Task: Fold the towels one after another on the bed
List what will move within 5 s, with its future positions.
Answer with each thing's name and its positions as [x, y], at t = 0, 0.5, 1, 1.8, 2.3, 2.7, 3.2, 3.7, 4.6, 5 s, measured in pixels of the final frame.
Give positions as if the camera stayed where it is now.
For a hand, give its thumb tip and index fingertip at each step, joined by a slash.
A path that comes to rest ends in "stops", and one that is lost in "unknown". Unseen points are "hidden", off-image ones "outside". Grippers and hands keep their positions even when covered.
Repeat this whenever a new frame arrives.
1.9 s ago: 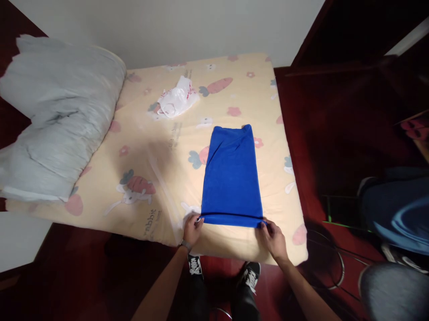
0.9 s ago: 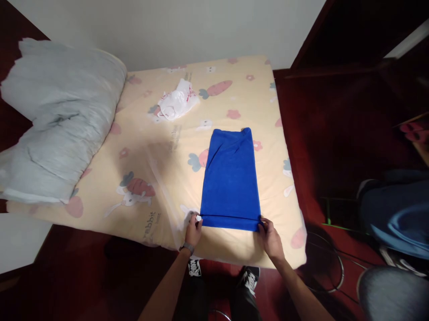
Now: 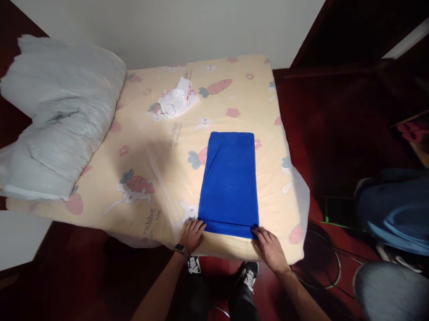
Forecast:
blue towel: [229, 185] [230, 178] [229, 178] [231, 190] [230, 185] [230, 185] [230, 195] [230, 195] [231, 187] [230, 200]
left hand: [201, 233]/[207, 225] [200, 213]/[200, 212] [201, 211]/[200, 215] [205, 239]/[209, 232] [200, 218]/[201, 214] [202, 214]/[200, 217] [199, 226]/[196, 225] [198, 233]/[203, 224] [203, 212]/[200, 215] [201, 226]/[200, 228]
right hand: [254, 240]/[252, 230] [258, 220]/[257, 220] [256, 217]/[256, 218] [255, 245]/[254, 235] [261, 225]/[259, 222] [258, 220]/[257, 221] [260, 233]/[264, 235] [257, 240]/[255, 230] [257, 216]/[258, 219] [260, 231]/[265, 234]

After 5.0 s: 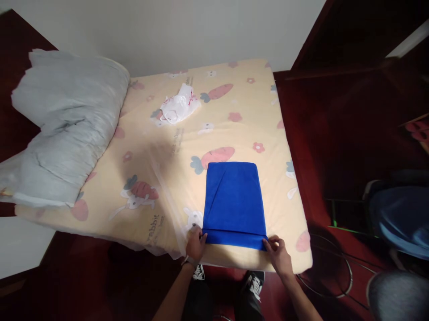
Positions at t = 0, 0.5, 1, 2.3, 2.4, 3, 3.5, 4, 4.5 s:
blue towel: [234, 205] [233, 205] [233, 196] [234, 204] [234, 203] [234, 201] [235, 206] [234, 199] [234, 198]
left hand: [205, 232]/[204, 234] [206, 240]/[211, 230] [207, 217]/[202, 213] [204, 231]/[209, 224] [205, 224]/[207, 219] [207, 217]/[206, 220] [209, 233]/[211, 224] [208, 216]/[205, 207] [209, 206]/[207, 206]
right hand: [265, 238]/[271, 241] [261, 249]/[260, 236] [261, 222]/[263, 221] [268, 237]/[268, 231] [267, 231]/[267, 230] [262, 220]/[264, 224] [262, 239]/[263, 227] [262, 220]/[265, 212] [261, 207]/[262, 209]

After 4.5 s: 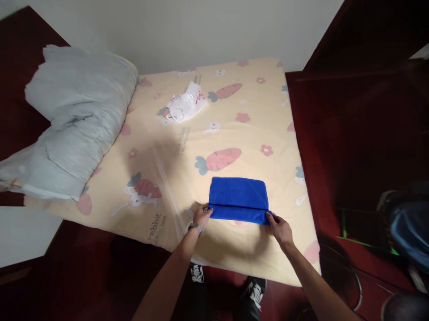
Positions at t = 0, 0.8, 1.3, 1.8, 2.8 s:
blue towel: [239, 201] [240, 220] [241, 216] [239, 210] [239, 197]
left hand: [212, 208]/[211, 207] [210, 231]/[210, 228] [209, 227]/[210, 220] [211, 210]/[210, 211] [212, 195]/[212, 186]
right hand: [267, 212]/[268, 214] [274, 243]/[275, 238] [273, 239]/[271, 230] [272, 217]/[276, 214] [266, 198]/[269, 192]

